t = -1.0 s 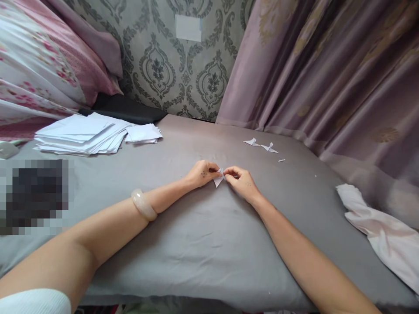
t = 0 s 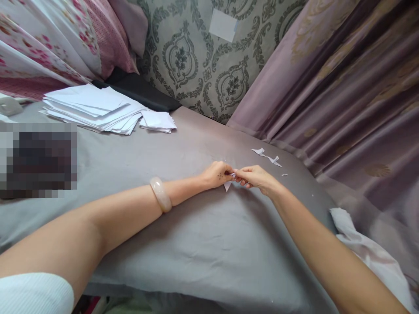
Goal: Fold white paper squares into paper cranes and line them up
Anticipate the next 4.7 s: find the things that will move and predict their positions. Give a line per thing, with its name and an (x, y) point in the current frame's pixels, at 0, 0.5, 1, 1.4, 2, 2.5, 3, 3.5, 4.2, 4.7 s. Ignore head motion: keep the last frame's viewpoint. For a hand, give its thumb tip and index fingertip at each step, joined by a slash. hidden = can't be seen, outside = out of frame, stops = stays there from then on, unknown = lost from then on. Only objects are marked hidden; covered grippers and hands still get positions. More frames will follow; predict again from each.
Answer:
white paper crane: (228, 182) (229, 182) (229, 183) (229, 183) (229, 183) (229, 181) (230, 179) (226, 170) (228, 181) (228, 183)
left hand: (234, 177)/(234, 179) (233, 177)/(232, 180) (234, 176)/(232, 180) (234, 177)/(232, 180) (234, 176)/(234, 180) (234, 174)/(234, 177) (235, 176)/(232, 175) (226, 173)/(220, 175) (229, 178)/(229, 175) (228, 179)/(228, 179)
right hand: (231, 172)/(235, 179) (235, 176)/(237, 179) (234, 176)/(237, 178) (234, 177)/(238, 180) (235, 178)/(239, 180) (236, 175)/(235, 178) (238, 174)/(236, 177) (230, 180)/(227, 179) (231, 179)/(228, 181) (233, 181)/(232, 181)

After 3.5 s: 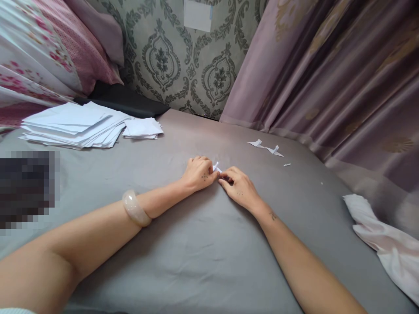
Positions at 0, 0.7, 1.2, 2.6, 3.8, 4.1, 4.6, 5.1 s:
white paper crane: (217, 169) (219, 181) stops
left hand: (217, 172)/(212, 175) (219, 178)/(220, 174) (219, 179)/(220, 179) stops
right hand: (221, 180)/(219, 179) (222, 179)/(220, 181) (225, 180)/(224, 181) (223, 176)/(224, 182) (223, 180)/(228, 183) (225, 181)/(229, 183) (227, 179)/(225, 179) (223, 178)/(223, 180)

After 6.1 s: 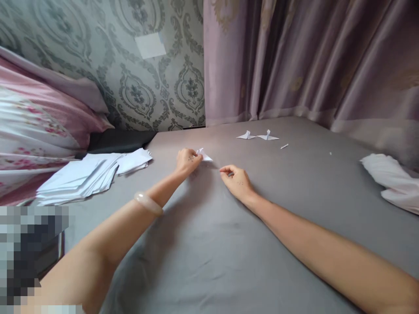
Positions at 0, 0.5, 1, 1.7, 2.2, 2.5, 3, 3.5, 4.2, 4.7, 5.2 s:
white paper crane: (204, 156) (229, 135) (228, 137) stops
left hand: (200, 157)/(199, 161) (228, 133)/(224, 134) (228, 138)/(223, 139) (211, 133)/(207, 136) (164, 157)/(163, 158) unknown
right hand: (223, 175)/(220, 172) (225, 173)/(222, 170) (224, 174)/(220, 172) (224, 175)/(219, 173) (222, 183)/(216, 182) (220, 185)/(215, 187) (217, 184)/(215, 186) stops

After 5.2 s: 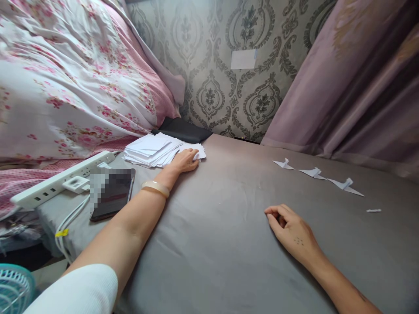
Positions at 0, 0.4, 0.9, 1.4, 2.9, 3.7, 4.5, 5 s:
white paper square: (195, 151) (194, 150) (227, 151) (266, 200) (263, 204) (264, 205) (271, 206) (267, 209)
left hand: (198, 160)/(199, 155) (196, 155)/(197, 154) (222, 147)/(222, 149) (255, 195)/(256, 189) (251, 201)/(240, 204) (248, 209)/(264, 212) (264, 210)/(261, 213) (262, 201)/(258, 198)
right hand: (269, 215)/(266, 215) (269, 215)/(267, 215) (271, 209)/(269, 209) (284, 207)/(285, 200) (276, 213)/(281, 224) (276, 215)/(265, 207) (291, 215)/(283, 206) (277, 212)/(279, 206)

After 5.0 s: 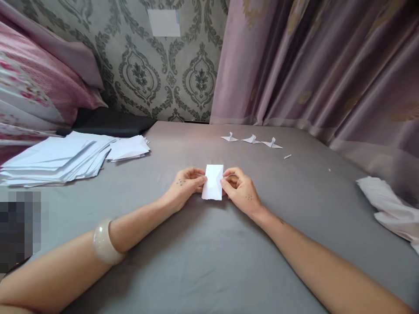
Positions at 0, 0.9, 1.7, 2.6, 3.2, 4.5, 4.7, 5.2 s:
white paper square: (213, 182) (215, 179) (215, 181) (217, 179) (214, 180) (210, 185) (207, 180) (205, 172)
left hand: (209, 177)/(207, 175) (209, 181)/(206, 187) (209, 185)/(206, 183) (216, 177)/(217, 180) (217, 180)/(217, 181) (213, 173)/(215, 178) (209, 169)/(211, 173) (205, 168)/(207, 165)
right hand: (223, 181)/(224, 176) (220, 183)/(221, 191) (221, 185)/(220, 176) (214, 184)/(220, 185) (219, 179)/(219, 181) (219, 177)/(220, 180) (220, 176)/(221, 180) (223, 182)/(228, 182)

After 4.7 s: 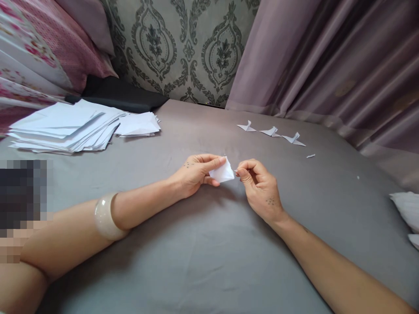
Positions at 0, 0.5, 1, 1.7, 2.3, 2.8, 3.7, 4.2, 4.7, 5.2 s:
white paper square: (223, 171) (220, 162) (225, 171) (223, 172) (222, 170) (221, 178) (231, 163) (231, 169) (229, 166) (224, 176)
left hand: (228, 159)/(228, 164) (222, 158)/(223, 155) (225, 166)/(225, 166) (214, 174)/(221, 175) (212, 175)/(219, 175) (217, 177)/(219, 173) (227, 166)/(222, 164) (228, 166)/(225, 171) (226, 166)/(222, 158) (213, 177)/(220, 177)
right hand: (240, 169)/(239, 173) (241, 176)/(247, 177) (237, 168)/(239, 169) (236, 180)/(231, 179) (238, 180)/(231, 171) (237, 181)/(228, 176) (235, 170)/(241, 159) (238, 167)/(243, 159) (241, 177)/(239, 161) (233, 182)/(227, 181)

